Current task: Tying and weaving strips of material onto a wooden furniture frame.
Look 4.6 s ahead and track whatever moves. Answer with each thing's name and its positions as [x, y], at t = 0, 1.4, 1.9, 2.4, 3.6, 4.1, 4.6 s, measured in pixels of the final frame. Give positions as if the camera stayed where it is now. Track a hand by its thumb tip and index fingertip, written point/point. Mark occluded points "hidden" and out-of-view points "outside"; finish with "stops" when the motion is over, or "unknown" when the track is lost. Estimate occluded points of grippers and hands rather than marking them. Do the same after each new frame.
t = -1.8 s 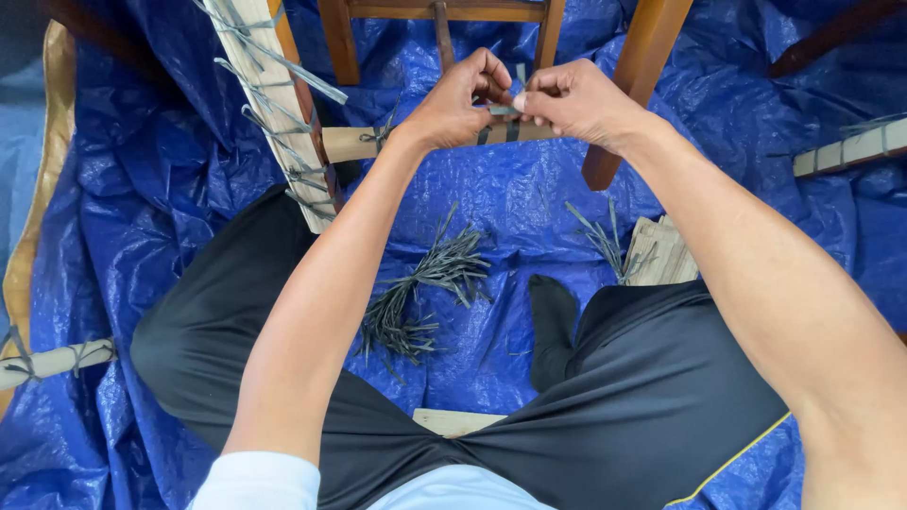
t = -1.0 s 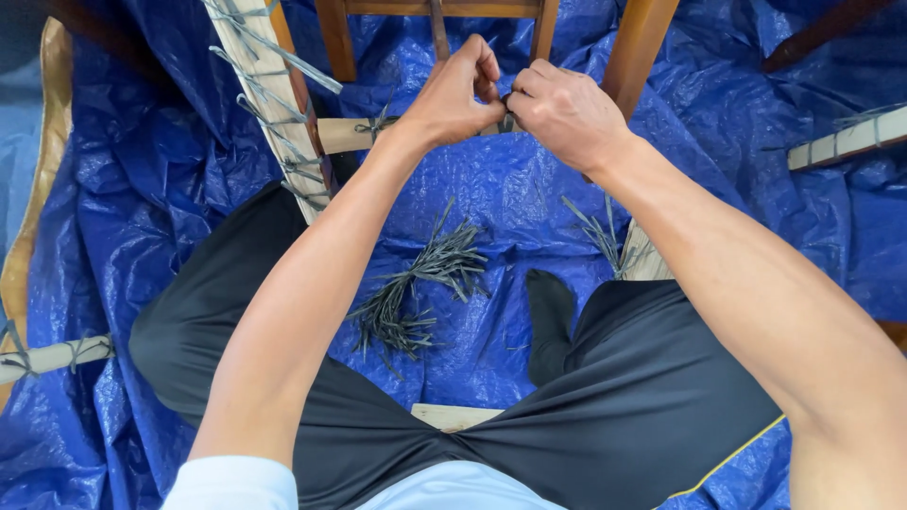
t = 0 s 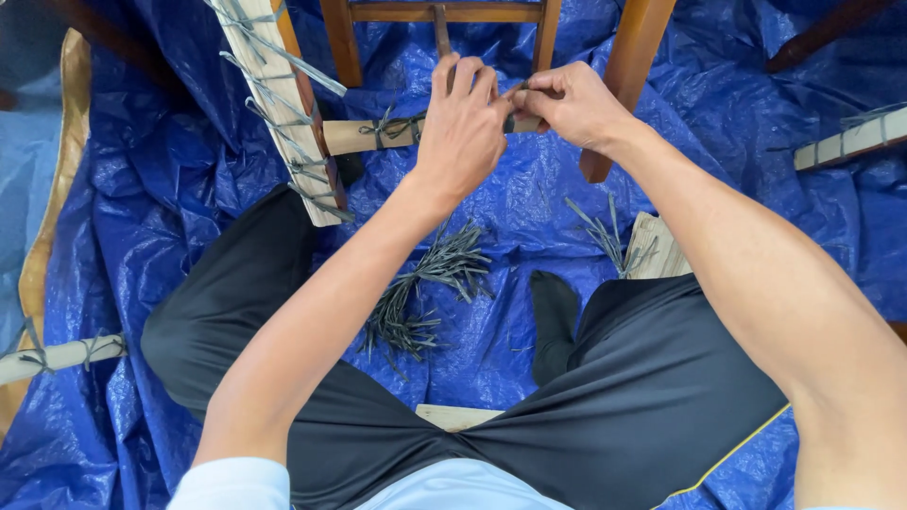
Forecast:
left hand: [497, 113]/[504, 97] [500, 181]/[499, 167] [506, 163]/[497, 165] [496, 101]/[494, 101] [504, 109]/[501, 104] stops
right hand: [517, 95]/[512, 105] [505, 45]/[518, 55] [517, 137]/[511, 123] [514, 137]/[515, 128] [525, 95]/[531, 96] [519, 91]/[532, 89] [524, 89]/[521, 87]

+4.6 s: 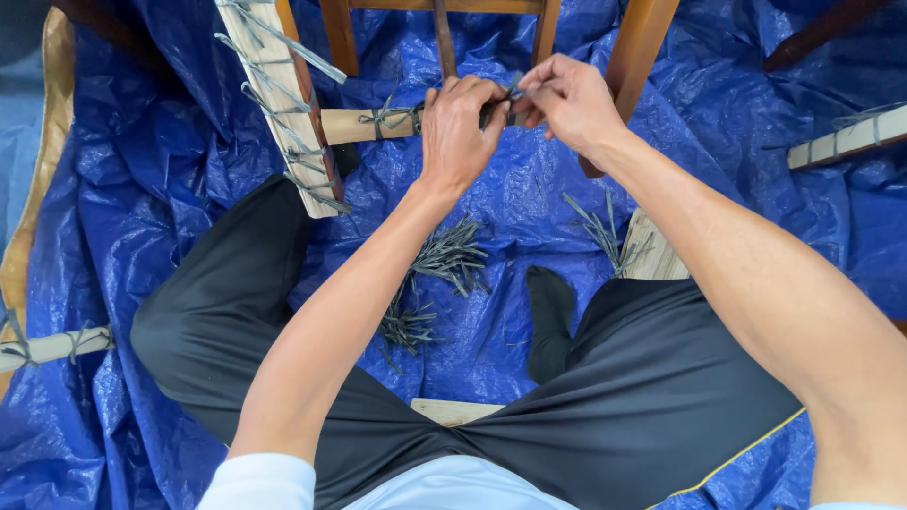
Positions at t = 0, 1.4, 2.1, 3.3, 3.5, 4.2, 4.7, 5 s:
left hand: [505, 107]/[501, 99] [512, 113]/[505, 106] [504, 107]/[495, 98] [513, 107]/[512, 58] [511, 108]/[498, 68] [507, 102]/[513, 92] [509, 104]/[510, 96] [508, 108]/[501, 100]
right hand: [529, 88]/[526, 85] [519, 93]/[522, 99] [517, 94]/[517, 108] [523, 110]/[534, 105] [524, 104]/[527, 93] stops

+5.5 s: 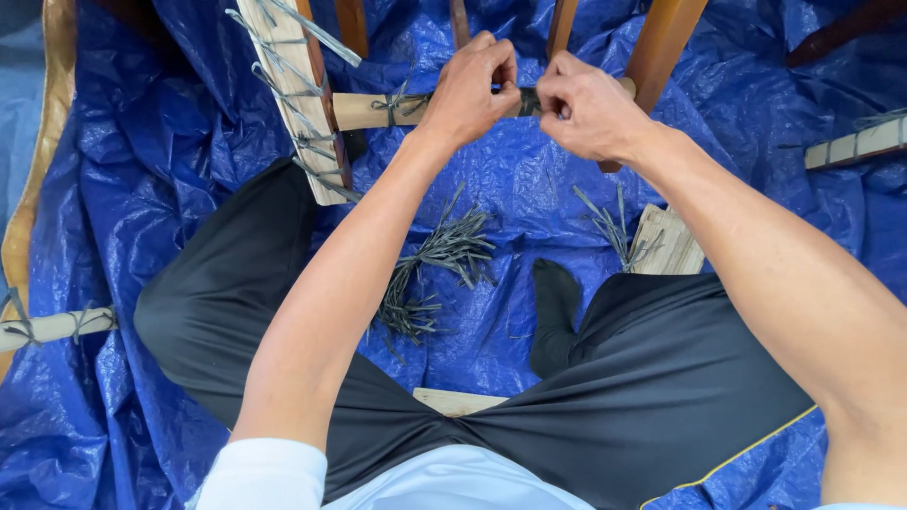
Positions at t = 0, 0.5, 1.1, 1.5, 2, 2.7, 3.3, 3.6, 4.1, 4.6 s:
bundle of grey strips: [421, 258] [421, 258] [409, 259] [418, 253] [433, 256] [463, 290] [535, 271] [572, 279] [522, 242] [525, 241]
grey tying strip: hidden hidden hidden hidden hidden hidden hidden [588, 172] [523, 144] [519, 144]
left hand: [512, 87]/[503, 79] [507, 92]/[516, 61] [396, 270]/[394, 260] [426, 278]/[421, 258] [436, 294]/[436, 272] [404, 239]/[403, 213] [551, 159]/[549, 141] [583, 114]/[572, 109] [535, 120]/[510, 140] [532, 84]/[532, 99]
right hand: [546, 118]/[556, 114] [555, 133]/[582, 134] [555, 154]/[588, 155] [508, 221]/[538, 220] [448, 304]/[462, 269] [440, 301]/[442, 305] [509, 268]/[500, 260] [560, 274]/[540, 263] [505, 241]/[489, 235] [508, 244]/[492, 246]

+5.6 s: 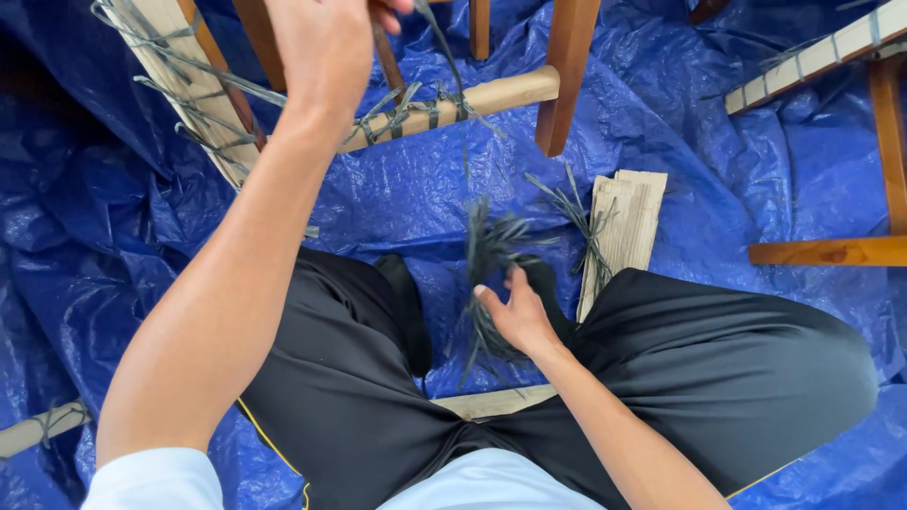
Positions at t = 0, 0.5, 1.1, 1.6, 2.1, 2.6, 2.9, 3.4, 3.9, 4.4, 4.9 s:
bundle of grey strips: [486, 280] [469, 295] stops
grey tying strip: [456, 78] [519, 122] [481, 140] [488, 121] [481, 128] [485, 124] [486, 123] [491, 128] [491, 95] [474, 83] [484, 107]
left hand: outside [512, 45]/[518, 61] [480, 117]/[474, 98] [476, 118]/[472, 102] [478, 93]/[467, 82] [476, 90]/[476, 79] [481, 94]/[478, 83] [478, 87]/[476, 82] [470, 93]/[474, 93] [469, 113]/[482, 96] [479, 93]/[475, 82]
right hand: [481, 286]/[510, 262] [512, 164]/[492, 172] [482, 157]/[479, 156] [498, 103]/[481, 112] [493, 105]/[481, 121] [489, 104]/[476, 124] [488, 105]/[475, 126] [500, 129]/[494, 145] [501, 83]/[492, 97] [469, 36]/[462, 52] [503, 135]/[495, 132]

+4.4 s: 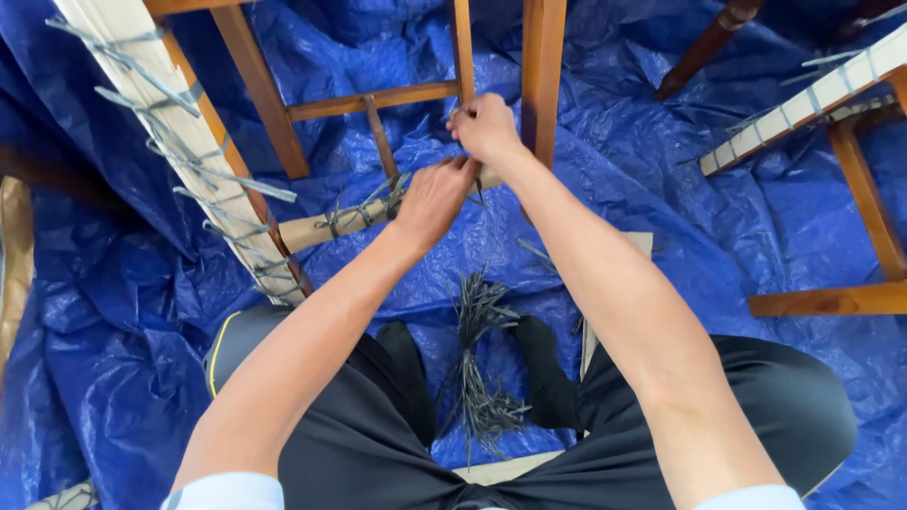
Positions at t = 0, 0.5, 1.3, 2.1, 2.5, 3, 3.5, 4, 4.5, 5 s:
grey tying strip: [466, 153] [477, 172] [473, 172] [468, 174] [465, 178] [474, 170] stops
left hand: [461, 180]/[473, 165] [471, 161]/[467, 152] [472, 162]/[456, 155] [473, 164]/[455, 160] [468, 152]/[453, 148] [485, 172]/[482, 161] [471, 173]/[471, 165] [467, 164]/[463, 157] [483, 167]/[467, 160] [463, 135]/[464, 140]
right hand: [461, 113]/[455, 126] [495, 195]/[488, 193] [480, 182]/[472, 188] [461, 191]/[460, 184] [469, 205]/[462, 213] [507, 184]/[507, 197] [496, 166]/[487, 165] [477, 174]/[476, 177] [473, 164]/[475, 170] [471, 165]/[468, 180]

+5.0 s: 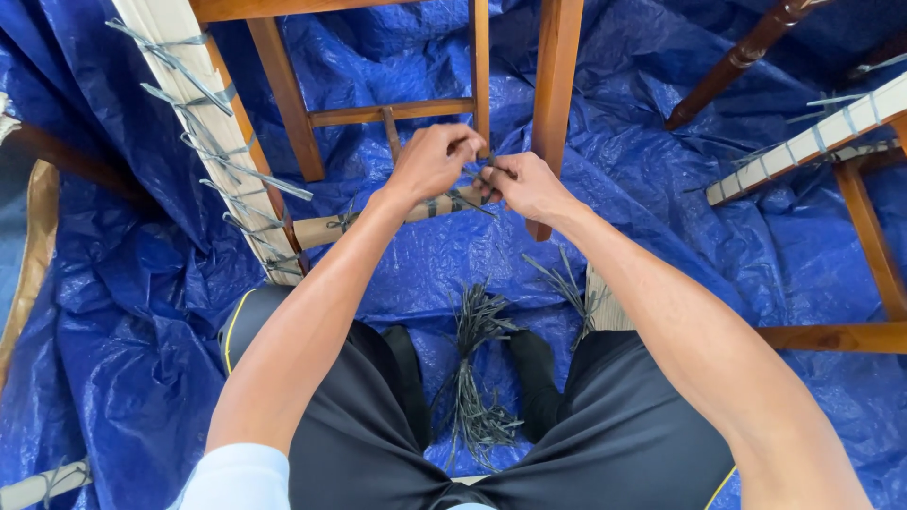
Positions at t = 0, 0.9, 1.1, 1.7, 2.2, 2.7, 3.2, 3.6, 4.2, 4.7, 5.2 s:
left hand: [477, 142]/[478, 146] [479, 189]/[477, 181] [480, 173]/[474, 189] [479, 158]/[474, 163] [474, 142]/[465, 146] [493, 213]/[470, 208] [472, 212]/[468, 212] [477, 181]/[474, 184] [475, 144]/[458, 155] [454, 144]/[458, 141] [473, 180]/[478, 158]
right hand: [484, 171]/[479, 186] [488, 185]/[490, 178] [488, 184]/[491, 174] [486, 177]/[495, 173] [489, 208]/[497, 209] [483, 174]/[485, 170] [477, 174]/[483, 171] [484, 158]/[487, 161] [486, 166]/[479, 171] [481, 168]/[482, 180] [483, 176]/[485, 179]

